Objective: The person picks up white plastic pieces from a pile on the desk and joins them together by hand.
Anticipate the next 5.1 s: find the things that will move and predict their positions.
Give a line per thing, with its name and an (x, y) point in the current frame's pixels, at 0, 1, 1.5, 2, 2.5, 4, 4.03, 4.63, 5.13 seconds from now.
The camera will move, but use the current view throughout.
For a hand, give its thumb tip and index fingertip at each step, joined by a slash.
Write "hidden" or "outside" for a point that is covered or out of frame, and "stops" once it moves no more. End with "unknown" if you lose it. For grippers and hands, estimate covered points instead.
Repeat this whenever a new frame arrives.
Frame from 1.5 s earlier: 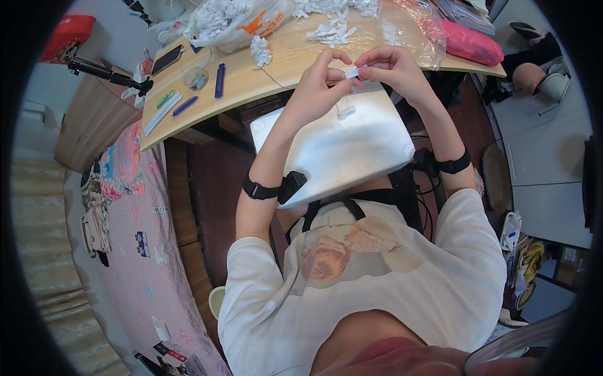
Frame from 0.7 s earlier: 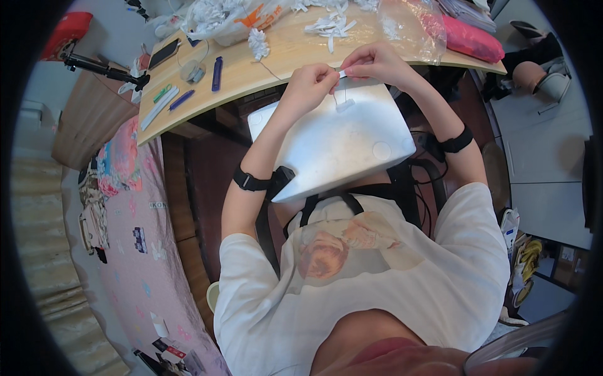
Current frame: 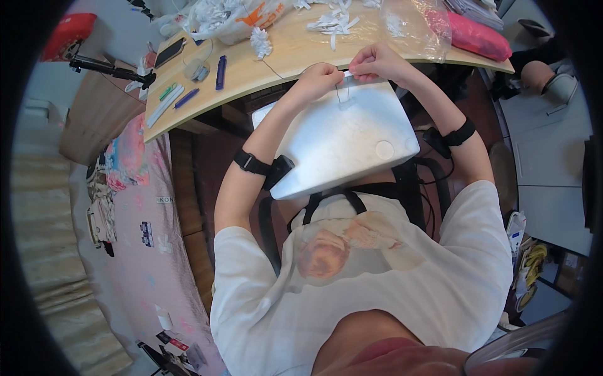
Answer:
white plastic strip: (346, 73) (346, 101) stops
white plastic strip: hidden hidden hidden hidden (323, 39) (337, 52) (337, 52) (352, 54) (352, 58)
left hand: (342, 75)/(340, 82) (344, 106)/(338, 111) (325, 63)/(317, 66) (332, 44)/(337, 39) (333, 46)/(331, 43) (344, 50)/(345, 51) (345, 50)/(345, 51) (351, 57)/(350, 54) (350, 59)/(348, 56)
right hand: (352, 69)/(351, 69) (353, 99)/(354, 99) (391, 46)/(393, 44) (398, 36)/(397, 34) (399, 37)/(401, 37) (362, 47)/(355, 42) (361, 48)/(355, 42) (359, 53)/(353, 47) (356, 59)/(352, 52)

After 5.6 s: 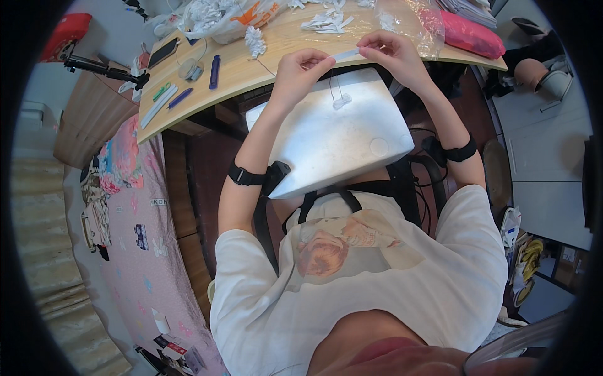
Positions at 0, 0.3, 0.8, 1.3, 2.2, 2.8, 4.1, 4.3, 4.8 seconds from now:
white plastic strip: (346, 55) (343, 61) (343, 62) (345, 61) (334, 73) (334, 77) (341, 96) (342, 101) (342, 101)
left hand: (333, 63)/(331, 62) (339, 64)/(337, 63) (341, 69)/(339, 64) (342, 70)/(340, 65) (327, 77)/(323, 84) (327, 81)/(324, 87) (332, 101)/(325, 104) (319, 77)/(319, 80) (314, 29)/(315, 31)
right hand: (362, 52)/(357, 47) (349, 63)/(346, 56) (349, 64)/(343, 57) (350, 65)/(345, 57) (343, 68)/(341, 66) (344, 71)/(342, 70) (354, 92)/(355, 91) (360, 76)/(362, 74) (394, 41)/(394, 36)

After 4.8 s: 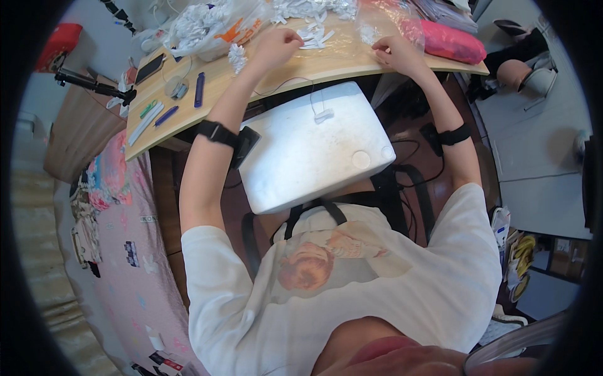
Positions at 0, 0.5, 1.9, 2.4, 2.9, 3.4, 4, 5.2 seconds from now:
white plastic strip: hidden hidden (314, 64) (319, 68) (318, 67) (321, 69) (324, 71) (325, 73)
left hand: (297, 44)/(299, 46) (312, 44)/(319, 39) (313, 64)/(313, 68) (313, 67)/(312, 71) (309, 68)/(309, 71) (315, 73)/(314, 75) (318, 77)/(316, 76) (315, 78)/(312, 81)
right hand: (376, 54)/(376, 49) (380, 53)/(380, 53) (338, 57)/(332, 53) (333, 62)/(325, 57) (328, 65)/(319, 58) (326, 66)/(320, 60) (330, 68)/(323, 64) (337, 70)/(331, 67)

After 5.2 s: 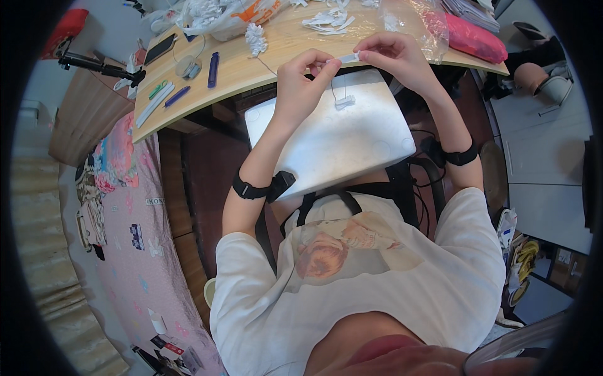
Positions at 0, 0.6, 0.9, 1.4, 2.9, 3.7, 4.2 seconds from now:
white plastic strip: (348, 58) (340, 60) (339, 61) (340, 64) (343, 81) (348, 96) (346, 101)
left hand: (337, 63)/(334, 66) (339, 65)/(340, 56) (343, 69)/(342, 58) (332, 63)/(330, 64) (335, 85)/(333, 92) (339, 99)/(329, 101) (332, 43)/(329, 35)
right hand: (361, 56)/(354, 53) (349, 60)/(346, 53) (347, 59)/(345, 54) (352, 59)/(350, 55) (353, 77)/(351, 77) (357, 95)/(356, 93) (393, 42)/(392, 36)

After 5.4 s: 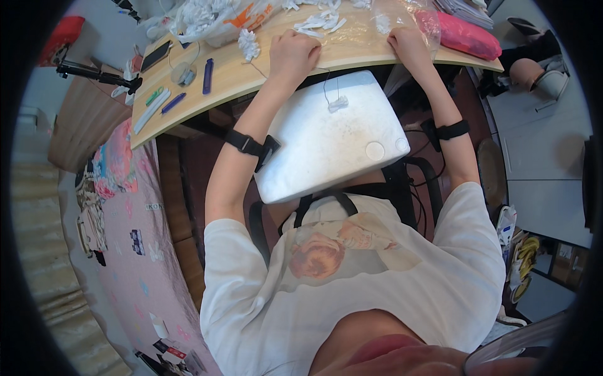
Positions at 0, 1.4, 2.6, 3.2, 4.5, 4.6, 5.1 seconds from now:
white plastic strip: hidden (299, 15) (307, 11) (310, 10) (303, 8) (306, 6) (323, 5)
left hand: (318, 48)/(317, 45) (295, 13)/(295, 15) (302, 11)/(303, 12) (305, 13)/(302, 15) (303, 13)/(300, 11) (299, 12)/(298, 11) (314, 13)/(311, 13)
right hand: (390, 37)/(393, 37) (317, 4)/(313, 1) (312, 9)/(307, 6) (313, 9)/(308, 6) (310, 7)/(308, 2) (317, 1)/outside outside

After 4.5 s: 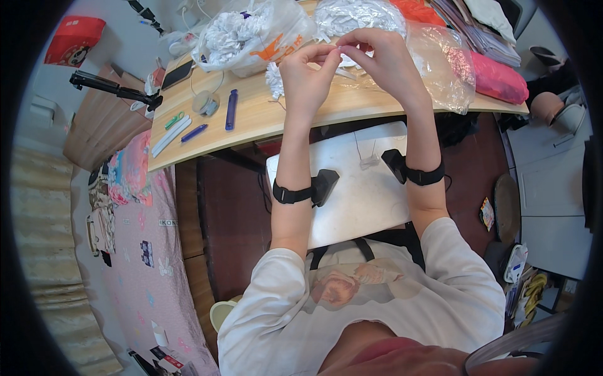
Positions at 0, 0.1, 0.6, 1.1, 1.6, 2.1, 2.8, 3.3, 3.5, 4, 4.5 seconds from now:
white plastic strip: (338, 47) (341, 44) (361, 48) (353, 83) (369, 118) (367, 123) (365, 144) stops
left hand: (337, 52)/(334, 49) (333, 51)/(331, 49) (352, 57)/(348, 56) (345, 93)/(340, 95) (363, 122)/(357, 124) (359, 126)/(354, 130) (357, 151)/(352, 152) (358, 150)/(350, 154) (358, 135)/(346, 142) (342, 74)/(344, 65) (342, 77)/(345, 75)
right hand: (346, 47)/(344, 41) (354, 41)/(352, 36) (374, 41)/(364, 34) (367, 79)/(362, 75) (379, 116)/(377, 112) (378, 121)/(375, 118) (378, 145)/(375, 141) (376, 144)/(376, 140) (383, 127)/(384, 121) (429, 81)/(424, 75) (419, 79)/(416, 75)

